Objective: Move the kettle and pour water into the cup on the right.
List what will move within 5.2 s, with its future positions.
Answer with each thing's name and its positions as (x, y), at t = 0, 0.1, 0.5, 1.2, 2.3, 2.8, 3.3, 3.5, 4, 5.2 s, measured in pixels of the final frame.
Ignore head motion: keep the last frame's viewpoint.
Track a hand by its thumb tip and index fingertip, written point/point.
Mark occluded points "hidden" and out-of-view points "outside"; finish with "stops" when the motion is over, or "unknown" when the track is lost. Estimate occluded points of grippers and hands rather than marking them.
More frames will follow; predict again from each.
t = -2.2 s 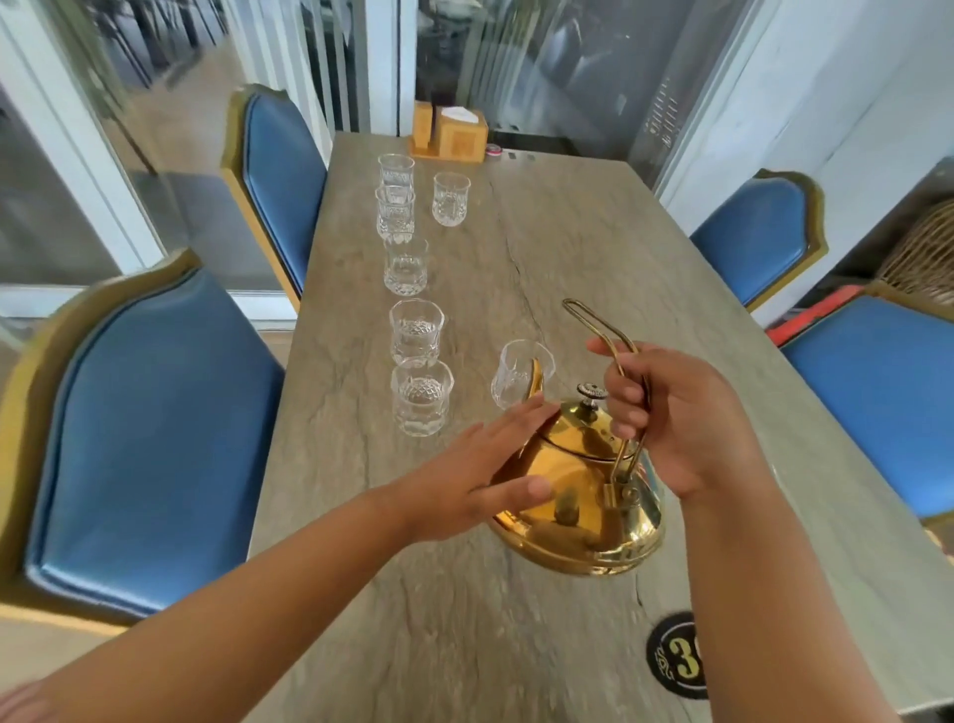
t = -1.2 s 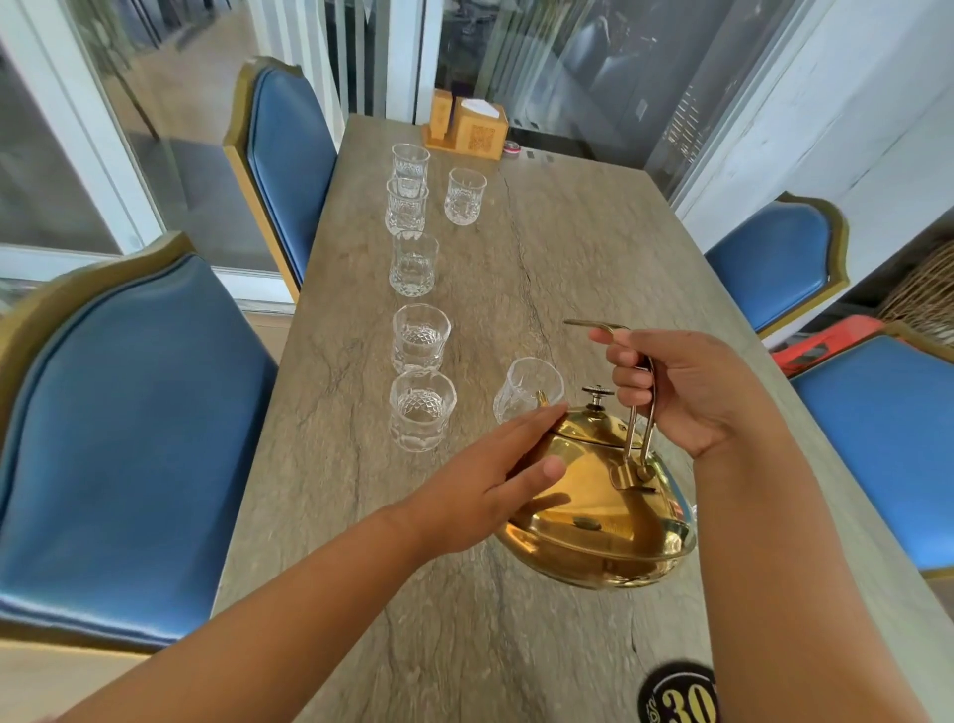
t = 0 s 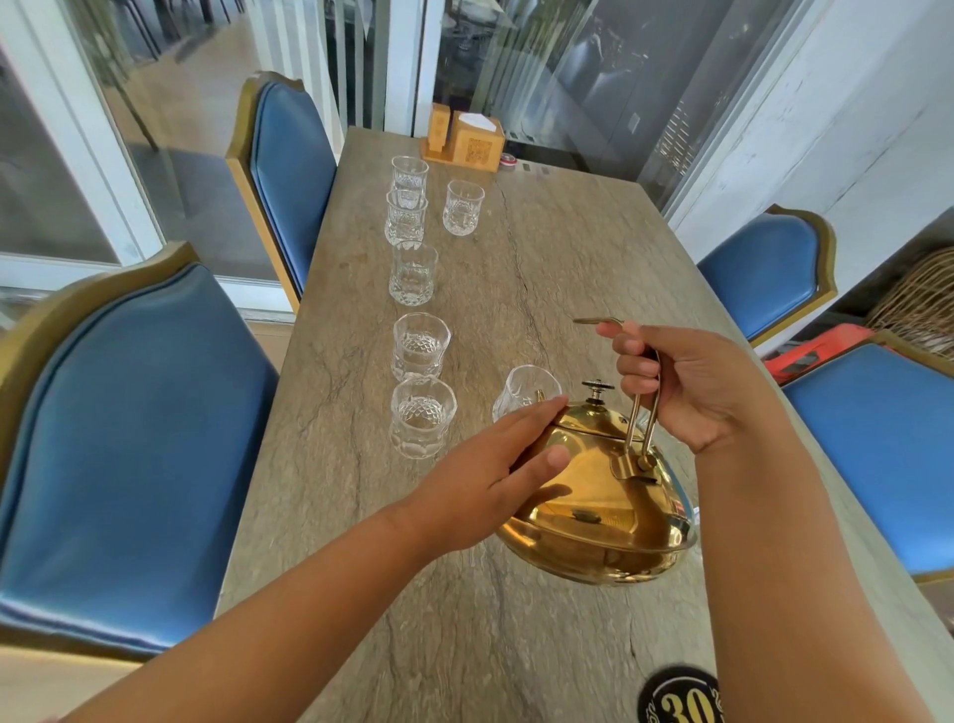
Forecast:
gold metal kettle: (593, 493) (594, 491) (595, 487) (594, 488) (646, 601) outside outside outside outside (893, 419)
left hand: (570, 444)/(567, 392) (571, 441)/(567, 392) (572, 434)/(571, 386) (570, 430)/(570, 386) (616, 551)/(616, 493) outside outside outside outside (866, 468)/(829, 393)
right hand: (618, 326)/(597, 327) (621, 326)/(598, 326) (625, 322)/(603, 322) (625, 322)/(603, 323) (735, 444)/(724, 476) outside outside outside outside (813, 322)/(856, 366)

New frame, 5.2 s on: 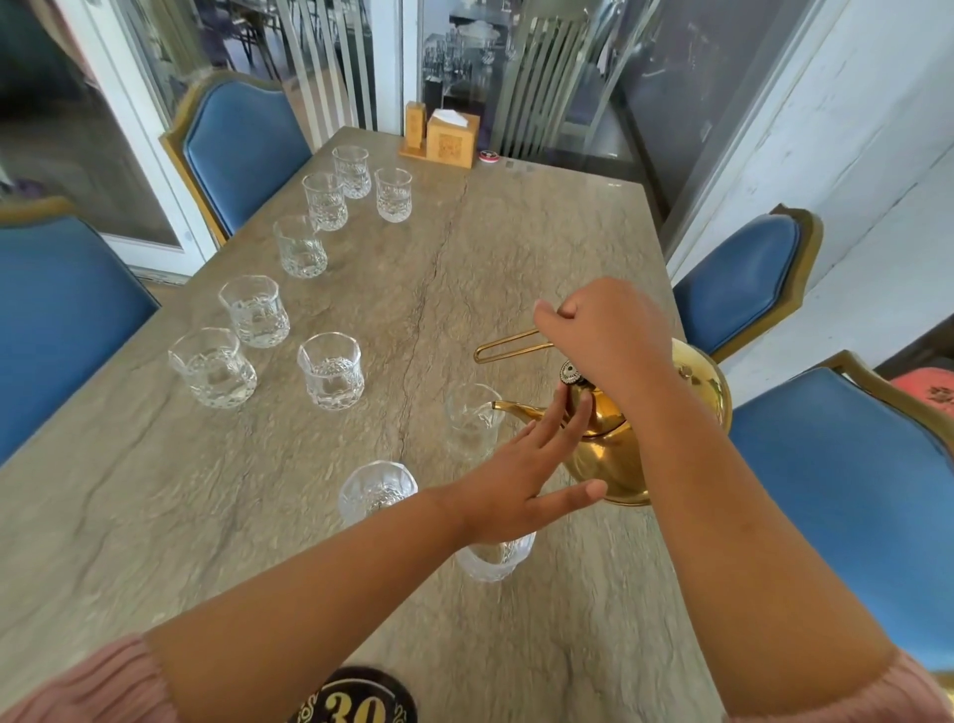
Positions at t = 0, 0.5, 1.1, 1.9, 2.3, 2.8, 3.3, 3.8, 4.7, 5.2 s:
gold metal kettle: (634, 422) (638, 411) (636, 404) (637, 404) (635, 421) (660, 473) (702, 568) (667, 703) outside outside
left hand: (600, 480)/(587, 386) (601, 472)/(587, 380) (596, 471)/(582, 379) (593, 474)/(581, 379) (603, 475)/(596, 381) (657, 512)/(654, 422) (715, 640)/(697, 499) outside/(690, 617) outside/(662, 715) outside/(635, 667)
right hand: (542, 292)/(576, 347) (529, 284)/(564, 339) (514, 280)/(553, 339) (506, 280)/(545, 337) (545, 272)/(584, 337) (683, 329)/(689, 378) (749, 420)/(749, 475) (763, 534)/(740, 595) (629, 598)/(662, 655) (562, 549)/(594, 556)

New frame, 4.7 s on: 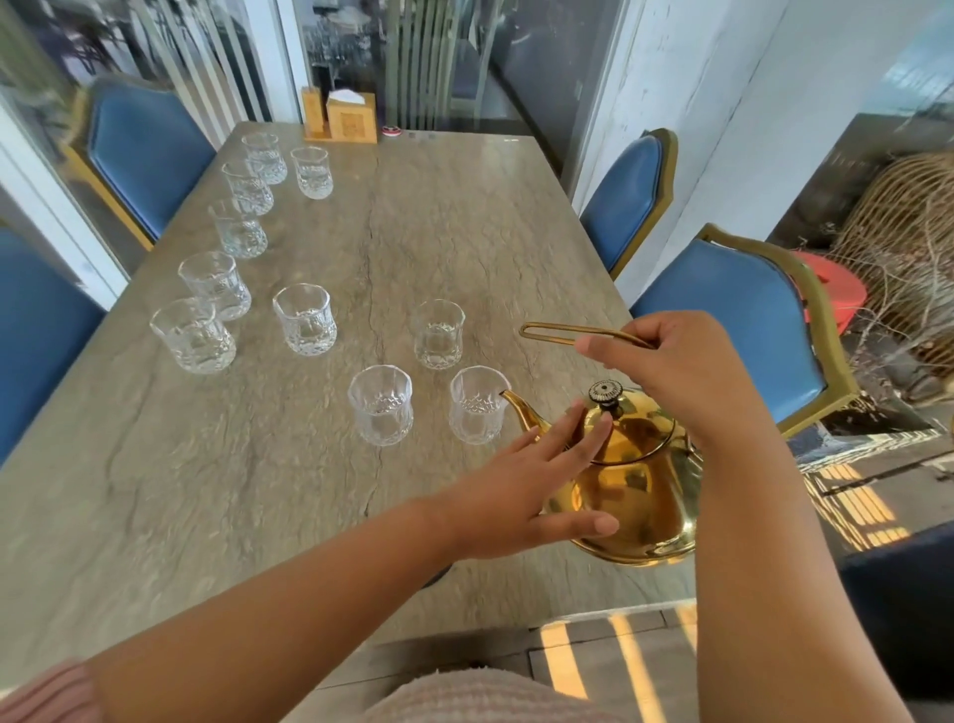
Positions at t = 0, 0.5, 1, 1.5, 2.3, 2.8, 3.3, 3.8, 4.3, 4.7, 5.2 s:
gold metal kettle: (622, 474) (623, 450) (623, 433) (623, 419) (622, 410) (621, 409) (623, 410) (623, 428) (650, 442) (612, 476) (353, 562)
left hand: (612, 521)/(613, 409) (603, 492)/(591, 389) (586, 475)/(571, 378) (580, 462)/(566, 373) (577, 451)/(566, 373) (575, 451)/(566, 372) (579, 453)/(569, 371) (591, 451)/(588, 372) (641, 463)/(630, 387) (594, 501)/(603, 410) (336, 569)/(403, 470)
right hand: (575, 330)/(604, 370) (529, 319)/(551, 336) (496, 324)/(529, 333) (486, 323)/(518, 333) (480, 327)/(517, 337) (478, 328)/(514, 335) (480, 327)/(521, 339) (512, 317)/(543, 327) (599, 314)/(604, 331) (572, 322)/(582, 340) (362, 366)/(399, 401)

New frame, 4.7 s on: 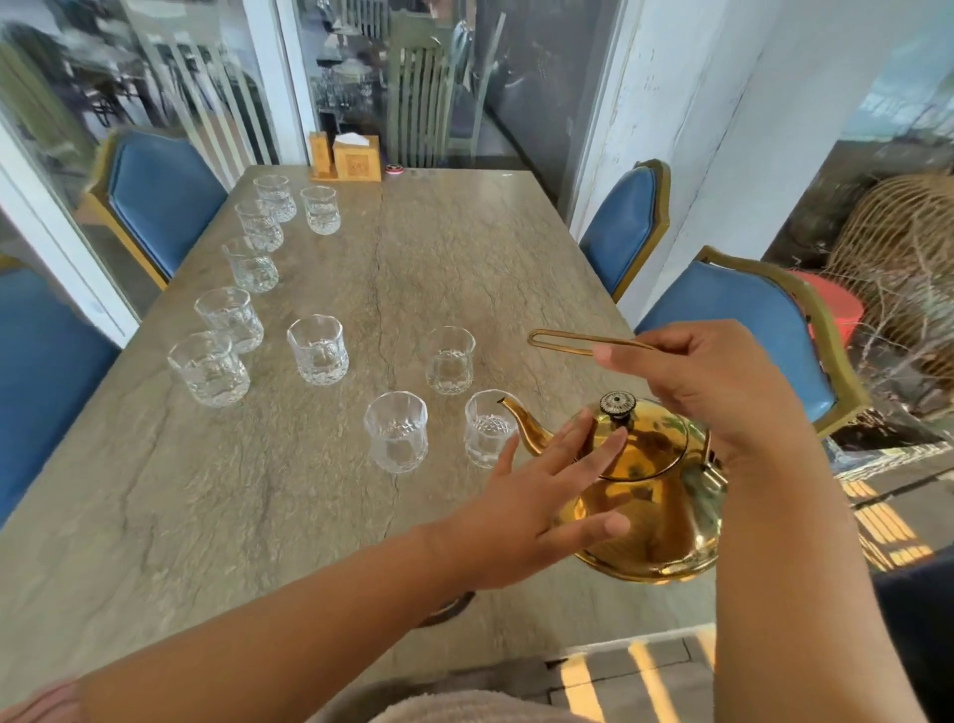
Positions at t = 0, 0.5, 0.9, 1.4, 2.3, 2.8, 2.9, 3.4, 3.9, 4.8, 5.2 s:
gold metal kettle: (638, 489) (385, 584) (320, 556) (361, 502) (413, 472) (425, 461) (425, 459) (425, 446) (426, 440) (395, 485) (328, 551)
left hand: (621, 516)/(623, 425) (367, 593)/(431, 489) (281, 566)/(370, 469) (314, 514)/(381, 425) (349, 501)/(391, 400) (350, 492)/(397, 393) (350, 488)/(395, 391) (350, 476)/(396, 383) (347, 476)/(392, 382) (319, 519)/(378, 413) (278, 576)/(365, 464)
right hand: (591, 338)/(600, 355) (392, 385)/(426, 420) (338, 385)/(344, 399) (345, 339)/(367, 360) (337, 336)/(385, 349) (335, 339)/(386, 340) (336, 338)/(388, 340) (323, 336)/(377, 336) (327, 337)/(377, 336) (315, 348)/(364, 362) (316, 379)/(338, 380)

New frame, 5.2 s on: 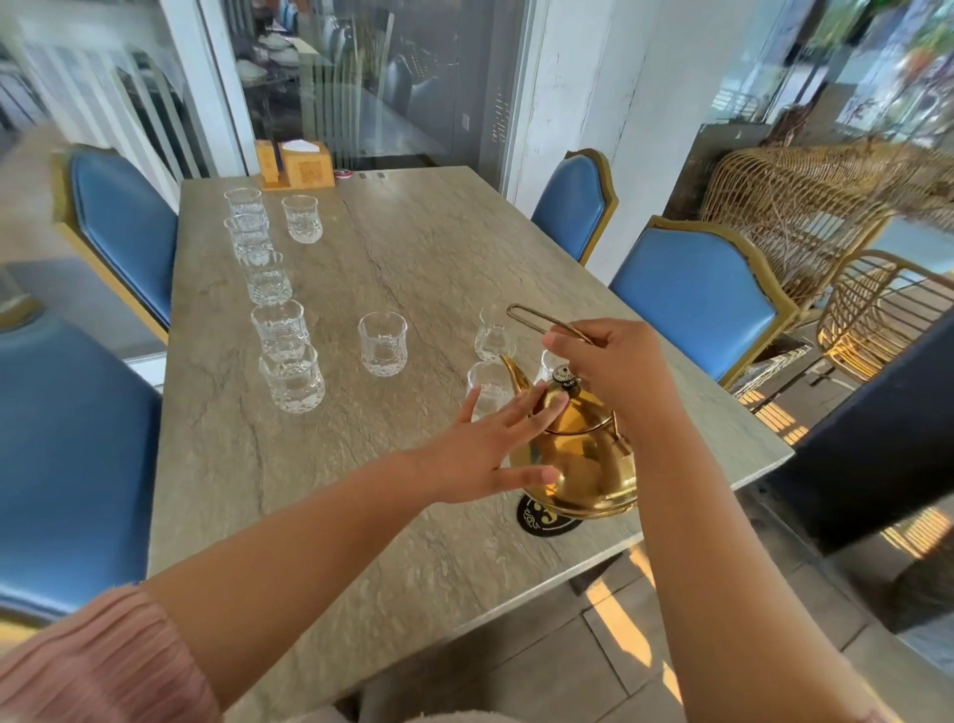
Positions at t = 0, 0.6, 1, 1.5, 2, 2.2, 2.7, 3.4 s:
gold metal kettle: (581, 449) (452, 591) (199, 568) (22, 453) (116, 275) (165, 250) (258, 209) (322, 235)
left hand: (554, 474)/(566, 392) (439, 588)/(447, 492) (156, 552)/(236, 454) outside/(106, 359) (113, 246)/(178, 219) (165, 214)/(224, 204) (266, 176)/(308, 188) (328, 217)/(358, 227)
right hand: (545, 329)/(544, 331) (450, 438)/(462, 454) (207, 383)/(191, 420) (39, 277)/(3, 309) (137, 139)/(114, 148) (187, 133)/(170, 133) (294, 135)/(274, 129) (354, 200)/(347, 202)

